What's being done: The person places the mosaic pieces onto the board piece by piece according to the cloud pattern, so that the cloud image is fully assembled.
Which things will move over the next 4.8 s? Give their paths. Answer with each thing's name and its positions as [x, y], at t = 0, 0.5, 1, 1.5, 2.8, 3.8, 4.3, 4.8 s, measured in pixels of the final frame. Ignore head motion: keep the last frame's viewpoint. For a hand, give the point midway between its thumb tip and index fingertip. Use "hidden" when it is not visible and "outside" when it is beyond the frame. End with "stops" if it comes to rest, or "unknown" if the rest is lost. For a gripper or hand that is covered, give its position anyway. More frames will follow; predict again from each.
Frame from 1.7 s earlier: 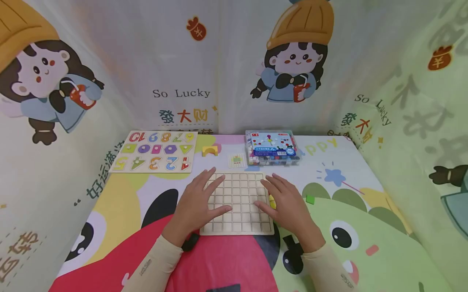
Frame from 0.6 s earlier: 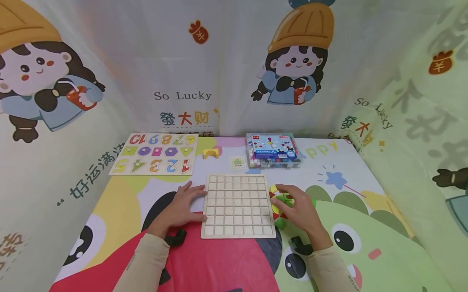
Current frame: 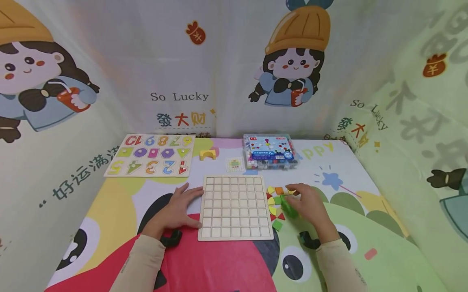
orange square mosaic piece: [279, 191] [279, 189] [278, 188] [260, 185] [235, 185] stops
right hand: [287, 194] [277, 193] [277, 194] [259, 188] [232, 190] [232, 189] [231, 190] [251, 187]

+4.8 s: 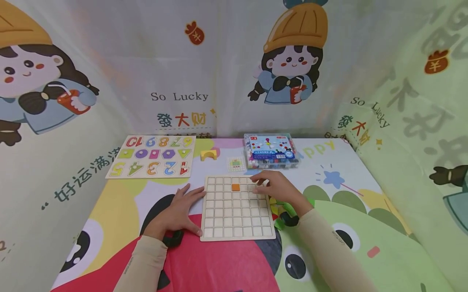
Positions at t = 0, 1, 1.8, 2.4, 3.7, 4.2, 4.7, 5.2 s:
yellow mosaic piece: [293, 190] [293, 190] [295, 190] [282, 186] [243, 186] stops
right hand: [252, 186] [293, 191] [294, 193] [276, 188] [240, 190] [240, 191] [242, 193] [258, 200]

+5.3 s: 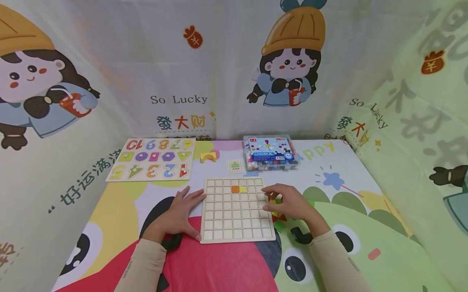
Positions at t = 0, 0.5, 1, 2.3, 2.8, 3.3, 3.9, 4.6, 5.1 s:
yellow mosaic piece: hidden [296, 201] [297, 203] [288, 198] [267, 196] [253, 196] stops
right hand: [263, 202] [295, 198] [298, 207] [286, 201] [265, 200] [252, 199] [250, 200] [251, 201] [273, 198]

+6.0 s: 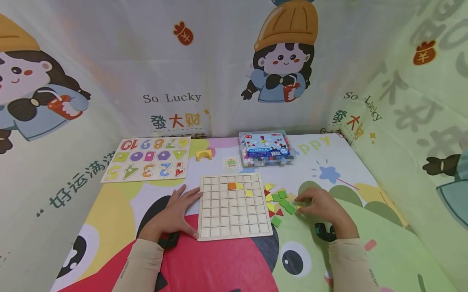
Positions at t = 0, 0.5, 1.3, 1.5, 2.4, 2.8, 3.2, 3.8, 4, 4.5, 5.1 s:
yellow mosaic piece: [300, 208] [300, 208] [300, 206] [294, 206] [250, 199] stops
right hand: [297, 209] [299, 213] [298, 211] [292, 210] [248, 204] [247, 206] [246, 206] [246, 206] [246, 206] [246, 201] [268, 191]

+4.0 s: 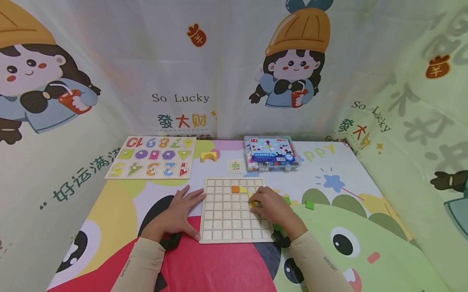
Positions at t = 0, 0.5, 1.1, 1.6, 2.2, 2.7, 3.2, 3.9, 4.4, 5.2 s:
yellow mosaic piece: [273, 192] [273, 192] [273, 192] [273, 192] [273, 192] [272, 192] [272, 193] [256, 184] [234, 189] [228, 191]
right hand: [250, 210] [251, 206] [274, 197] [278, 196] [275, 196] [273, 198] [273, 197] [253, 191] [231, 194] [225, 195]

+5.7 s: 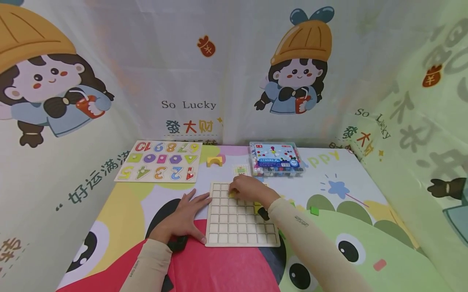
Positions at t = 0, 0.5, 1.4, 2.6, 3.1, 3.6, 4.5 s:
yellow mosaic piece: [277, 207] [277, 207] [277, 207] [279, 208] [280, 209] [262, 206] [227, 199]
right hand: [230, 197] [237, 196] [278, 207] [280, 213] [281, 213] [262, 211] [226, 204]

